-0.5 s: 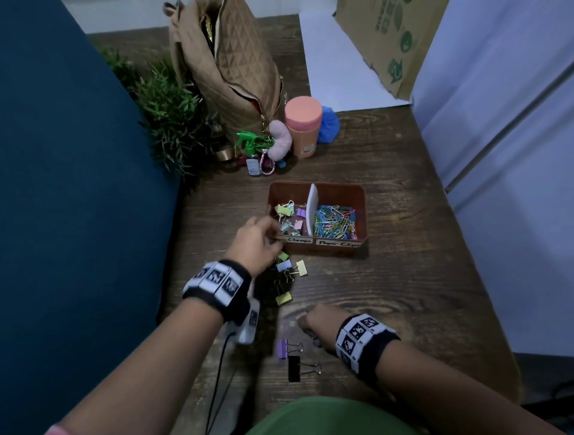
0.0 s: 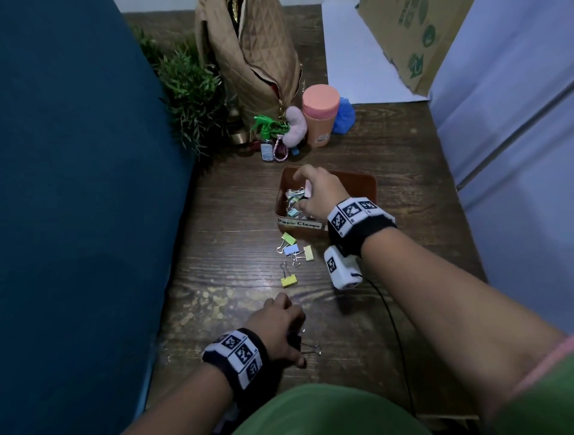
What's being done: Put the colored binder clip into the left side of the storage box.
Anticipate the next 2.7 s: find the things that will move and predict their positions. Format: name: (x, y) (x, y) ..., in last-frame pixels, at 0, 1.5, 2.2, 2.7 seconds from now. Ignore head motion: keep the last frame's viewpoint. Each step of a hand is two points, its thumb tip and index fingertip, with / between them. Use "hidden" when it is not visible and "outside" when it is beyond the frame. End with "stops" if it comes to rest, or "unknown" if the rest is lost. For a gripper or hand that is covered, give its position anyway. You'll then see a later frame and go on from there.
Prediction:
black binder clip: (297, 346) (292, 184) (305, 204) (305, 204)
yellow binder clip: (289, 280) (289, 280) (290, 278) (278, 268)
light blue binder clip: (291, 249) (291, 249) (299, 264) (306, 275)
pink binder clip: (308, 188) (313, 208) stops
left hand: (302, 365)/(301, 320) (303, 193)/(295, 189) (300, 286)/(285, 269) (287, 276)/(282, 266)
right hand: (298, 206)/(297, 184) (319, 214)/(316, 203) (303, 261)/(273, 235) (310, 280)/(299, 258)

